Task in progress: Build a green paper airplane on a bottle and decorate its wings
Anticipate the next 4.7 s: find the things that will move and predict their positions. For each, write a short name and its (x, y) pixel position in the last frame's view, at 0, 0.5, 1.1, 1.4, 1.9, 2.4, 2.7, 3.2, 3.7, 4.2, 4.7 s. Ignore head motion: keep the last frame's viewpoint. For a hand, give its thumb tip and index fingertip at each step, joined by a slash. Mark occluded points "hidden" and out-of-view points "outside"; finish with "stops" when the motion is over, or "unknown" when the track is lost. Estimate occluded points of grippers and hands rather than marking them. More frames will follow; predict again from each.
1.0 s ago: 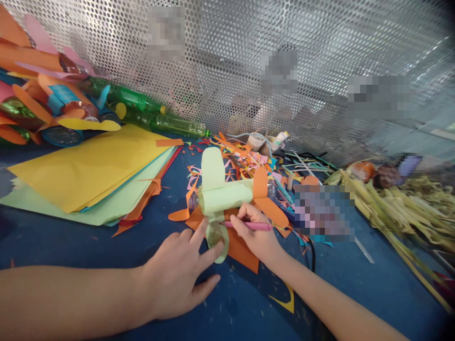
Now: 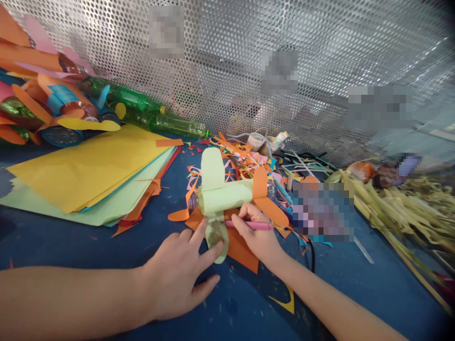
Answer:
pink pen: (248, 224) (247, 225) (248, 225) (248, 225) (248, 225) (247, 225) (248, 226) (258, 234) (253, 229) (256, 232) (250, 248)
right hand: (233, 215)/(244, 226) (232, 215)/(244, 226) (233, 216)/(244, 226) (233, 216)/(245, 226) (233, 215)/(245, 226) (233, 216)/(244, 226) (233, 215)/(243, 226) (241, 220)/(244, 229) (238, 215)/(244, 228) (242, 217)/(246, 230) (236, 236)/(239, 244)

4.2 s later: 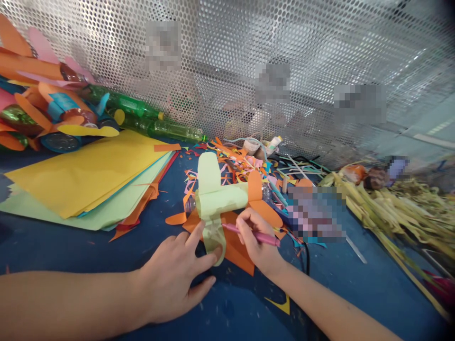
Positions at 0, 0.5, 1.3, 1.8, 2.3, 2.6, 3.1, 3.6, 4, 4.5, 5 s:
pink pen: (251, 234) (246, 249) (243, 213) (237, 202) (231, 204) (232, 205) (233, 205) (239, 201) (239, 199) (251, 190) (268, 171)
left hand: (209, 275)/(221, 253) (211, 276)/(217, 251) (207, 212)/(198, 183) (206, 211)/(199, 185) (205, 213)/(196, 185) (205, 214)/(196, 185) (205, 214)/(198, 186) (204, 213)/(198, 187) (205, 213)/(198, 186) (207, 215)/(199, 188) (190, 207)/(196, 183)
right hand: (238, 219)/(242, 232) (232, 238)/(235, 246) (232, 207)/(236, 213) (228, 195)/(235, 204) (221, 197)/(229, 206) (221, 198)/(229, 208) (224, 198)/(231, 207) (230, 195)/(237, 202) (230, 192)/(236, 201) (245, 177)/(237, 184) (255, 181)/(255, 170)

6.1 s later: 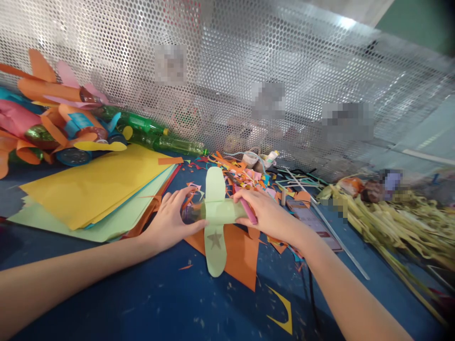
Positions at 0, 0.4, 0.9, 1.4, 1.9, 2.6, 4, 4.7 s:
pink pen: (245, 206) (262, 197) (251, 204) (245, 207) (248, 208) (249, 205) (252, 202) (258, 199)
left hand: (203, 218)/(197, 190) (205, 223)/(198, 193) (206, 223)/(200, 199) stops
right hand: (238, 221)/(235, 205) (249, 189)/(245, 192) (236, 196)/(245, 206) (231, 200)/(238, 208) (233, 202)/(241, 210) (234, 197)/(241, 207) (237, 196)/(245, 205) (244, 194)/(254, 204)

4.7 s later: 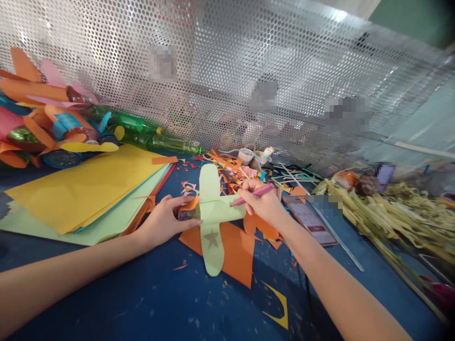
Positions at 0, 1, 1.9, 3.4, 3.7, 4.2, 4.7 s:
pink pen: (252, 196) (261, 192) (254, 196) (256, 194) (268, 189) (250, 212) (234, 217)
right hand: (239, 191)/(248, 201) (244, 186)/(254, 195) (238, 189)/(247, 198) (241, 187)/(251, 196) (258, 173)/(252, 185) (232, 202)/(240, 209) (225, 209)/(231, 218)

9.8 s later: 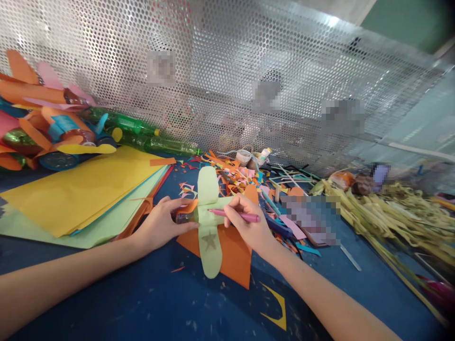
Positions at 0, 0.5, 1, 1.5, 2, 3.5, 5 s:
right hand: (225, 206)/(232, 215) (225, 207)/(230, 216) (226, 206)/(231, 215) (226, 206)/(232, 215) (225, 208)/(231, 216) (229, 205)/(234, 216) (234, 201)/(234, 215)

